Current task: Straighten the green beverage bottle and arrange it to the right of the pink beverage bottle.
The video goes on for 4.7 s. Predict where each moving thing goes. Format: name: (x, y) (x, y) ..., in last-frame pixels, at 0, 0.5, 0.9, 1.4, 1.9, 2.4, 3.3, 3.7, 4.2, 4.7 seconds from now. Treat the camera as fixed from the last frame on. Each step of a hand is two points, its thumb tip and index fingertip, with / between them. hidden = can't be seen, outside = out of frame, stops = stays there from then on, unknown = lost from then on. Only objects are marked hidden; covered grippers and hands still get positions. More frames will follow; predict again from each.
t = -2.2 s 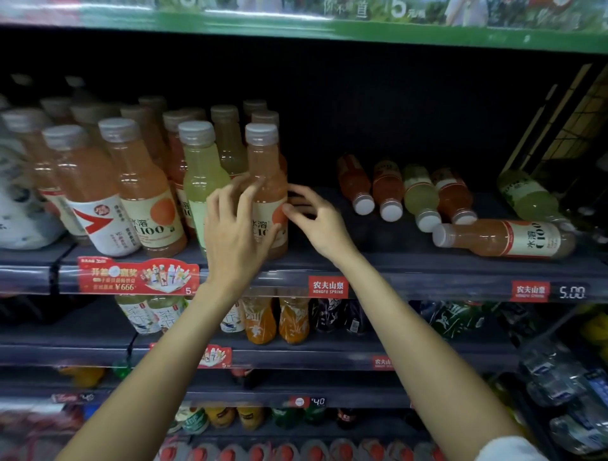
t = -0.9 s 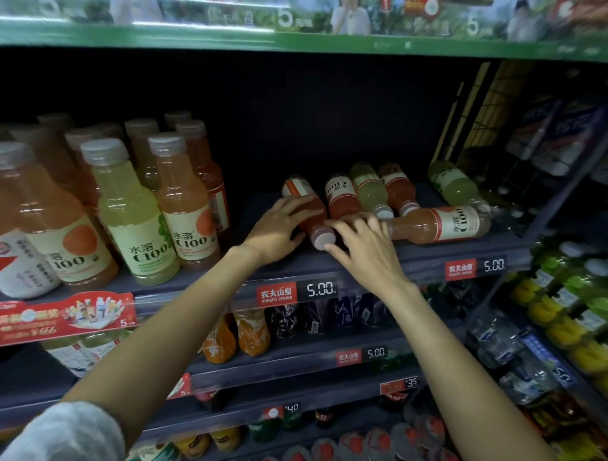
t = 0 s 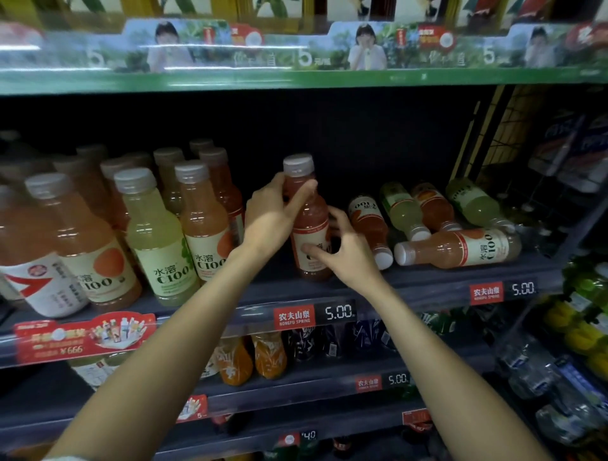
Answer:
red juice bottle with white cap: (308, 219) (269, 198) (257, 157) stops
red juice bottle with white cap: (370, 228) (370, 228) (341, 217) (347, 235) (292, 222) (265, 211) (266, 203) stops
green juice bottle with white cap: (404, 211) (404, 211) (404, 211) (404, 211) (404, 211) (404, 211) (365, 230) (330, 229) (270, 233) (249, 229)
left hand: (314, 180)/(300, 176) (214, 231)/(199, 212) (248, 248)/(245, 231) (340, 257)/(344, 206) (304, 232)/(276, 192) (276, 247)/(276, 218) (358, 254)/(347, 200) (341, 241)/(321, 215) (283, 250)/(243, 214) (255, 248)/(230, 225)
right hand: (303, 248)/(322, 207) (266, 220)/(286, 189) (312, 239)/(314, 214) (351, 238)/(363, 217) (297, 267)/(310, 219) (286, 241)/(291, 210) (379, 209)/(376, 192) (337, 256)/(344, 222) (286, 257)/(290, 227) (290, 268)/(284, 245)

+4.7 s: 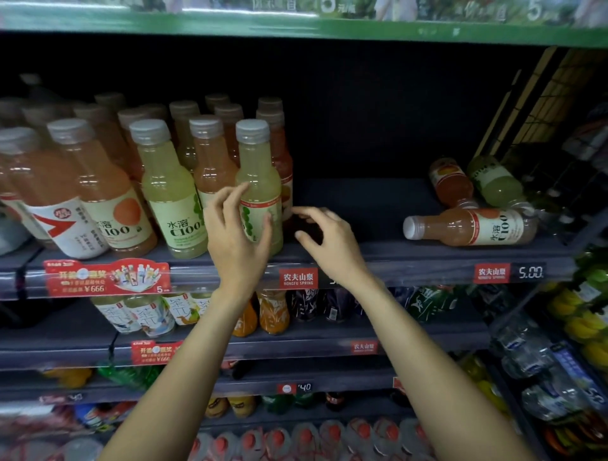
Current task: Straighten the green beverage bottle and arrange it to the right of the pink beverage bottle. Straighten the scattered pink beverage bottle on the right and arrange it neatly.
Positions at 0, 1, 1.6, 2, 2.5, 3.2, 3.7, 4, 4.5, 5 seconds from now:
pink juice bottle with white cap: (472, 227) (475, 221) (378, 173) (339, 159) (318, 151) stops
red juice bottle with white cap: (452, 183) (452, 183) (452, 183) (452, 183) (461, 173) (452, 182) (371, 170) (360, 163) (352, 131) (352, 131)
left hand: (264, 209)/(241, 183) (444, 231)/(435, 211) (378, 177)/(357, 143) (340, 177)/(323, 151) (399, 197)/(395, 175) (440, 213)/(437, 156) (378, 191)/(345, 159) (355, 194)/(318, 154) (379, 185)/(369, 169) (457, 210)/(469, 177)
right hand: (297, 232)/(293, 209) (492, 242)/(480, 200) (357, 208)/(374, 171) (331, 188)/(343, 161) (441, 194)/(448, 182) (476, 169)/(492, 144) (369, 180)/(378, 165) (363, 173)/(367, 160) (408, 189)/(406, 172) (502, 205)/(526, 184)

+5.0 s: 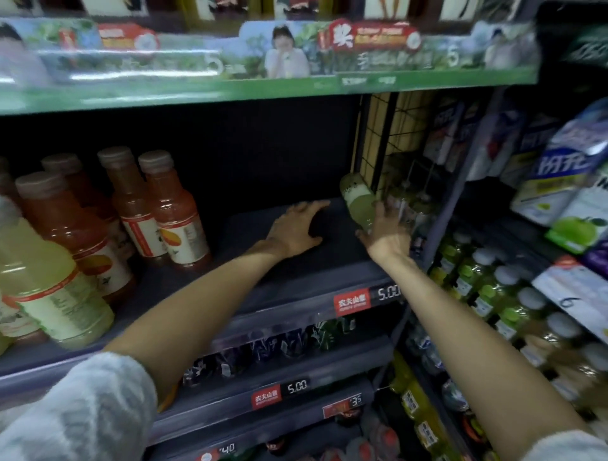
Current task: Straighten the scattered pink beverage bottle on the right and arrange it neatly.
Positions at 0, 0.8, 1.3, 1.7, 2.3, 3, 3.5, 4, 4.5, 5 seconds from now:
green juice bottle with white cap: (46, 280) (46, 280) (46, 280) (46, 280) (46, 280) (46, 280) (46, 280) (46, 280) (46, 280) (34, 275)
red juice bottle with white cap: (177, 214) (177, 214) (177, 214) (177, 214) (177, 214) (177, 214) (181, 215) (271, 206) (259, 208) (259, 208)
green juice bottle with white cap: (361, 202) (288, 219) (169, 244) (173, 238) (147, 242) (100, 258) (91, 257) (90, 259) (113, 254) (188, 205)
left hand: (321, 239)/(327, 203) (306, 242)/(280, 196) (200, 254)/(161, 223) (181, 261)/(152, 229) (19, 303)/outside (75, 281)/(21, 255) (132, 274)/(72, 223) (127, 264)/(46, 219) (136, 245)/(47, 203) (77, 268)/outside
right hand: (360, 227)/(378, 203) (312, 214)/(316, 183) (175, 292)/(199, 219) (186, 278)/(202, 229) (149, 263)/(170, 216) (115, 298)/(142, 246) (169, 237)/(194, 191) (268, 230)/(297, 191) (115, 307)/(135, 224) (195, 236)/(211, 198)

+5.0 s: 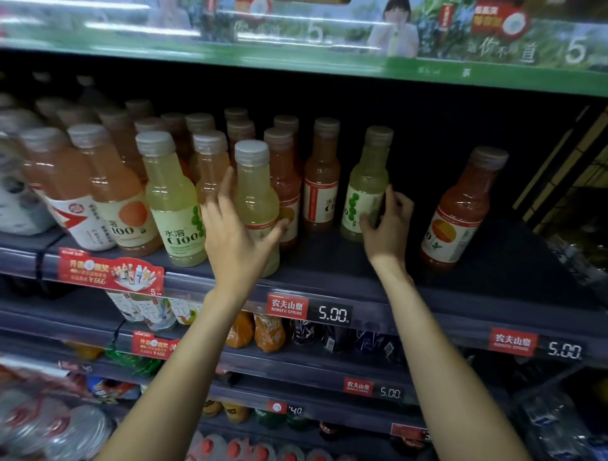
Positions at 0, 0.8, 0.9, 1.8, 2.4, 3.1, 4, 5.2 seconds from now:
red juice bottle with white cap: (289, 133) (289, 133) (289, 133) (289, 133) (289, 133) (289, 133) (289, 133) (293, 208)
red juice bottle with white cap: (284, 190) (352, 216) (375, 219) (439, 229) (538, 212) (533, 205) stops
green juice bottle with white cap: (257, 209) (287, 211) (309, 205) (341, 180) stops
red juice bottle with white cap: (461, 209) (461, 209) (461, 209) (473, 207) (601, 232) (605, 225) (553, 234) (553, 234)
green juice bottle with white cap: (366, 185) (375, 177) stops
left hand: (285, 214)/(229, 173) (305, 219)/(267, 175) (325, 217)/(292, 172) (465, 255)/(420, 206) (561, 238)/(532, 199) (589, 209)/(499, 178) (230, 206)/(212, 170) (263, 222)/(253, 193)
right hand: (362, 216)/(388, 184) (336, 231)/(368, 183) (358, 234)/(399, 185) (436, 241)/(484, 196) (559, 251)/outside (537, 238)/outside (253, 190)/(261, 157) (274, 211)/(312, 174)

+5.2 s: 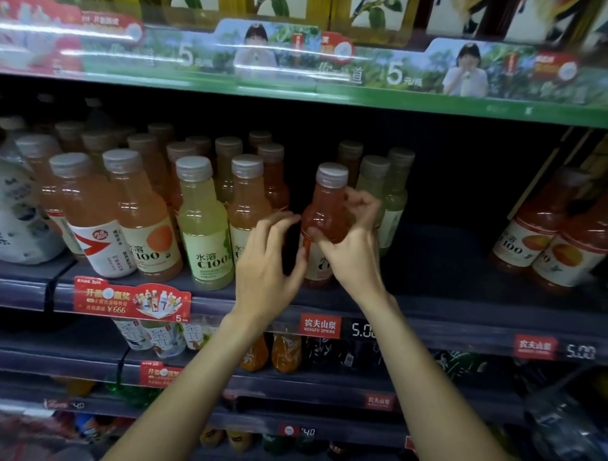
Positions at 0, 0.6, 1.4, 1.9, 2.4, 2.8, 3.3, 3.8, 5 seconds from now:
red juice bottle with white cap: (325, 226) (363, 236) (368, 235) (368, 235) (401, 249) (573, 260) (599, 263) (579, 257) (586, 262)
green juice bottle with white cap: (371, 190) (371, 190) (371, 190) (371, 190) (371, 190) (371, 190) (371, 190) (371, 190) (387, 217)
red juice bottle with white cap: (275, 188) (275, 188) (289, 200) (301, 218) (349, 234) (514, 237) (558, 240) (546, 240) (543, 241)
left hand: (301, 242)/(292, 214) (295, 211)/(290, 189) (258, 226)/(231, 188) (317, 238)/(276, 187) (370, 255)/(336, 195) (523, 269)/(506, 199) (600, 241)/(530, 203) (542, 217)/(532, 209) (401, 232)/(379, 194)
right hand: (308, 230)/(346, 193) (351, 235)/(398, 179) (272, 182)/(293, 172) (349, 232)/(392, 209) (371, 262)/(427, 229) (546, 259)/outside outside outside (421, 193)/(415, 181)

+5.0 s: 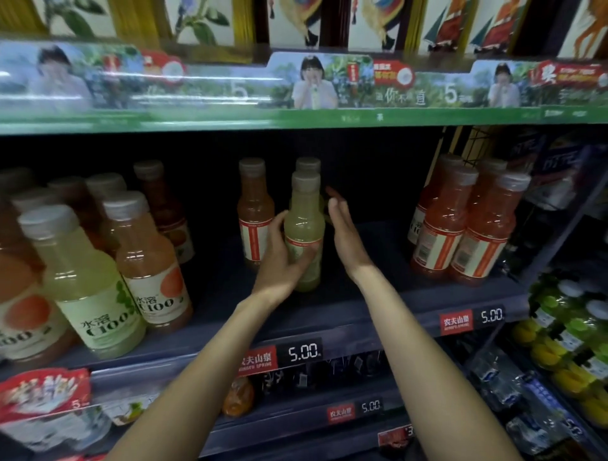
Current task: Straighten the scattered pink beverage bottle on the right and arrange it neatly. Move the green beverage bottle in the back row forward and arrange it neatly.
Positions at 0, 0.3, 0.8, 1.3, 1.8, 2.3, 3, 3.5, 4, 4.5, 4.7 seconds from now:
green juice bottle with white cap: (304, 231) (320, 229) (349, 228) (348, 224) (348, 224) (348, 224) (348, 224) (348, 224) (348, 224) (348, 224) (354, 223)
green juice bottle with white cap: (310, 169) (310, 181) (337, 198) stops
pink juice bottle with white cap: (150, 264) (150, 264) (150, 264) (144, 249) (207, 227) (211, 219) stops
green juice bottle with white cap: (85, 285) (85, 285) (85, 285) (85, 285) (85, 285) (75, 269) (94, 283) (284, 245) (307, 221) (304, 203) (304, 203)
green juice bottle with white cap: (109, 204) (109, 204) (109, 204) (109, 204) (109, 204) (109, 204) (146, 262) (351, 262) (361, 250) (323, 242) (323, 237)
left hand: (319, 243)/(292, 209) (335, 243)/(304, 202) (326, 256)/(314, 221) (182, 282)/(160, 235) (217, 257)/(192, 203) (124, 268)/(50, 242) (126, 291)/(57, 250) (311, 265)/(271, 204) (315, 226)/(292, 198) (345, 272)/(292, 210) (346, 259)/(291, 207)
right hand: (330, 201)/(325, 189) (328, 208)/(317, 203) (363, 224)/(370, 203) (237, 232)/(270, 188) (247, 233)/(265, 202) (162, 241)/(164, 209) (145, 273)/(197, 224) (343, 248)/(386, 219) (340, 259)/(377, 209) (344, 255)/(382, 208) (341, 239)/(361, 198)

